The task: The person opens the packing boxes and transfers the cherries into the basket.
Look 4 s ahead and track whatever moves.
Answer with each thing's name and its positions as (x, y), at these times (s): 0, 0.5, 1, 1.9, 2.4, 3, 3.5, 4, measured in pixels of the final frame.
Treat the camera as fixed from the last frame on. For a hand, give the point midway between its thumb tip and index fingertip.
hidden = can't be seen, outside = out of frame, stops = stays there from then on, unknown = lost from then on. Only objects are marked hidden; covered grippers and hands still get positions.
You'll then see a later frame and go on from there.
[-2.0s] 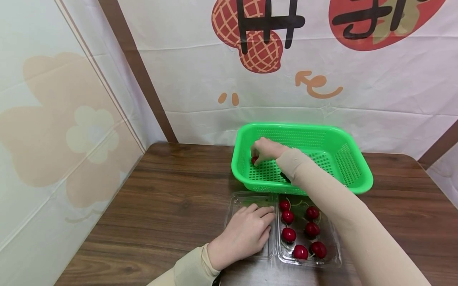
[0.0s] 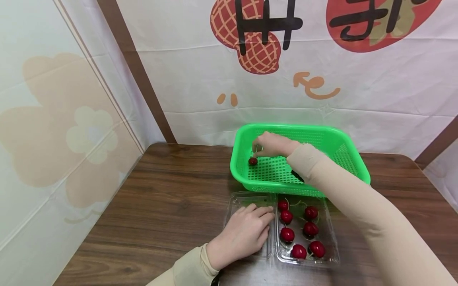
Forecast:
right hand: (245, 156) (251, 158) (261, 160) (277, 175) (283, 183) (282, 199) (280, 211) (278, 222)

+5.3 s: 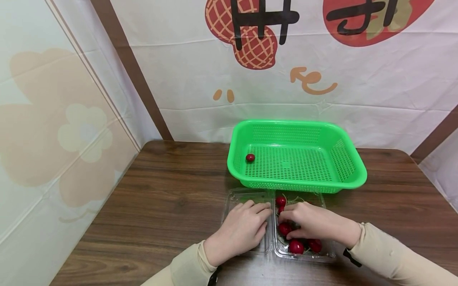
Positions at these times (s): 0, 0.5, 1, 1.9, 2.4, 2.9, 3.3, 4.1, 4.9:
red cherry: (285, 229) (285, 229) (285, 228) (291, 218) (294, 211) (296, 204) (297, 197) (295, 180) (289, 168)
right hand: (274, 231) (273, 231) (274, 229) (278, 220) (282, 213) (285, 206) (285, 200) (284, 184) (278, 172)

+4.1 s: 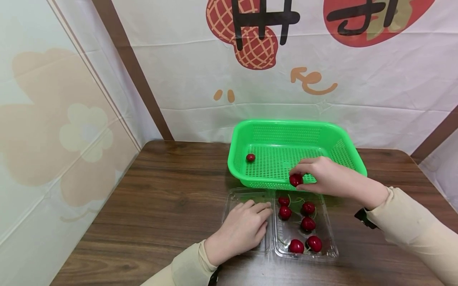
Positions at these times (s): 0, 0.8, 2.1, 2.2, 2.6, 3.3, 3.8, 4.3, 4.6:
red cherry: (296, 180) (289, 168) (280, 158) (279, 158) (276, 154) (271, 150) (268, 151) (266, 153) (264, 155)
right hand: (284, 184) (278, 172) (270, 164) (269, 163) (266, 159) (261, 155) (258, 154) (255, 156) (254, 157)

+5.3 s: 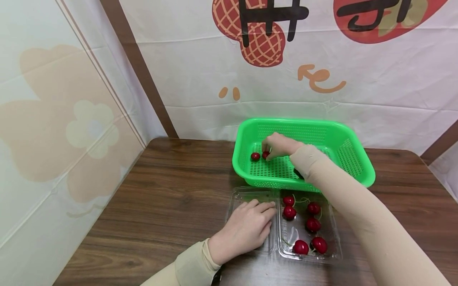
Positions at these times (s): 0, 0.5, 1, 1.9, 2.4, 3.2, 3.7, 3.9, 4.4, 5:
right hand: (255, 157) (253, 158) (253, 158) (252, 156) (254, 152) (260, 150) (267, 153) (270, 155) (277, 161) (286, 170)

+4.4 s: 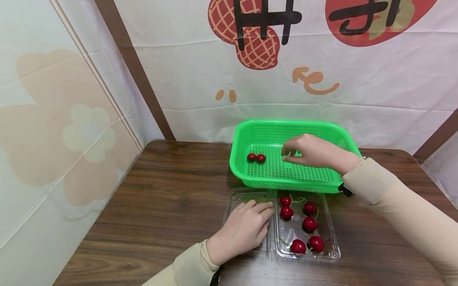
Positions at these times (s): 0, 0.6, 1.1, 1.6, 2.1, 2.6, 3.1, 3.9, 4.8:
right hand: (274, 162) (282, 170) (283, 179) (289, 187) (293, 199) (296, 209) (298, 217) (297, 224) (295, 228)

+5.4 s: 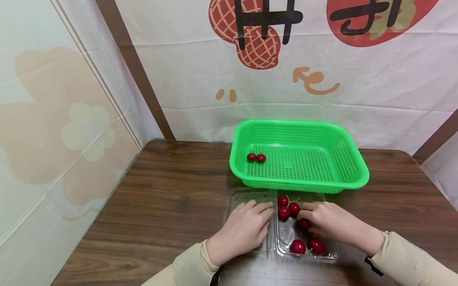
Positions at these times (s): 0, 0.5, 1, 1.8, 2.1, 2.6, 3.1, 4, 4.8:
red cherry: (306, 225) (305, 224) (304, 221) (306, 217) (306, 215) (308, 207) (307, 202) (302, 188) (297, 172)
right hand: (295, 225) (291, 225) (292, 222) (293, 218) (294, 217) (295, 209) (294, 204) (289, 191) (285, 177)

